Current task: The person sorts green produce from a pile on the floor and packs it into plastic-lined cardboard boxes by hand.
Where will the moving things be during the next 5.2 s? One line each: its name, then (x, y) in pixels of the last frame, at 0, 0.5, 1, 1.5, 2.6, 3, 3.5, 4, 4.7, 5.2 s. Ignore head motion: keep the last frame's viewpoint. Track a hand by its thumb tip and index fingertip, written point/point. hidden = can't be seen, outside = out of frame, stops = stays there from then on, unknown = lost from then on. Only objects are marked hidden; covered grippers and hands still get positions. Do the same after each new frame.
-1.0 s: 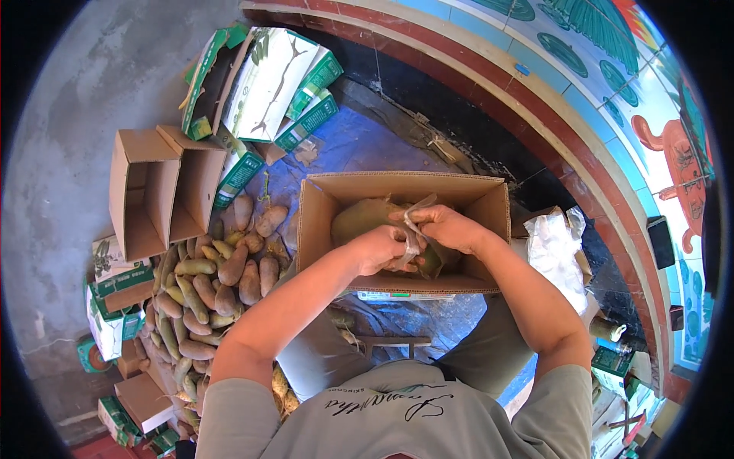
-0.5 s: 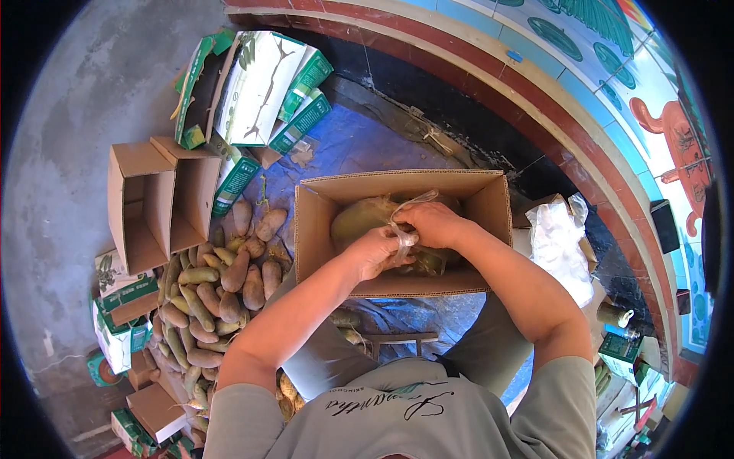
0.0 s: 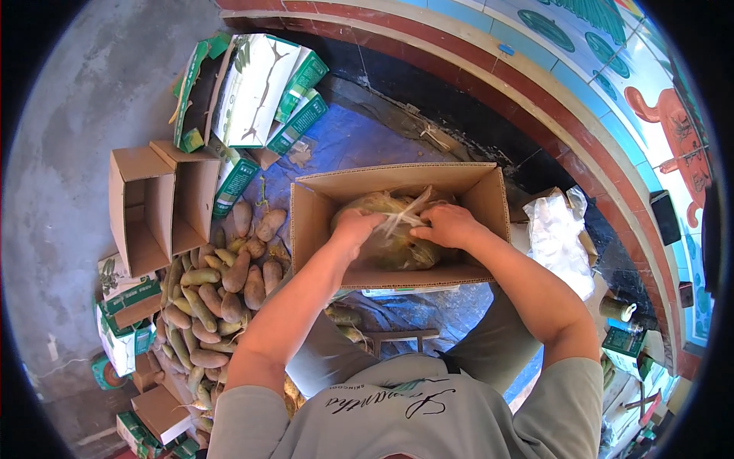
open brown cardboard box: (399, 225) (399, 225) (399, 225) (399, 225) (399, 225) (399, 225) (399, 225) (399, 225) (399, 225) (384, 222)
left hand: (385, 218)/(383, 218) (375, 211)/(375, 212) (388, 216)/(397, 212) (394, 216)/(396, 213) (381, 222)/(373, 226) (374, 219)/(371, 221) (384, 212)/(385, 217) (377, 219)/(373, 227) (355, 205)/(357, 208) (355, 280)/(348, 254)
right hand: (419, 235)/(426, 228) (436, 256)/(440, 249) (411, 196)/(401, 197) (399, 230)/(397, 217) (410, 226)/(416, 217) (395, 233)/(400, 229) (347, 257)/(352, 250) (399, 232)/(402, 231) (395, 220)/(398, 224) (415, 171)/(420, 158)

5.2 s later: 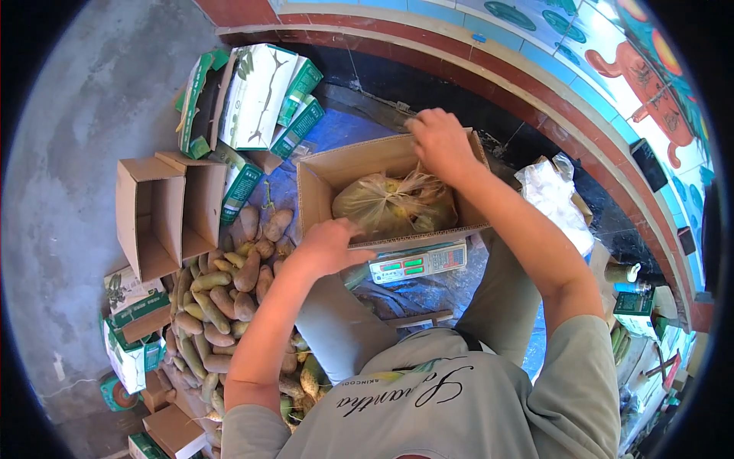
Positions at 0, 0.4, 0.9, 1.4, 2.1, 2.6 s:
open brown cardboard box: (392, 195) (392, 193) (403, 181) (624, 253) (535, 400) (547, 406)
clear plastic bag of green produce: (393, 207) (390, 203) (404, 193) (603, 240) (530, 389) (547, 394)
left hand: (370, 249)/(361, 228) (365, 250)/(356, 243) (364, 240)/(358, 232) (541, 283)/(564, 269) (538, 357)/(542, 353) (431, 217)/(436, 196)
right hand: (415, 147)/(418, 136) (426, 147)/(433, 137) (433, 130)/(440, 121) (681, 228)/(688, 233) (569, 417)/(568, 418) (542, 306)/(540, 302)

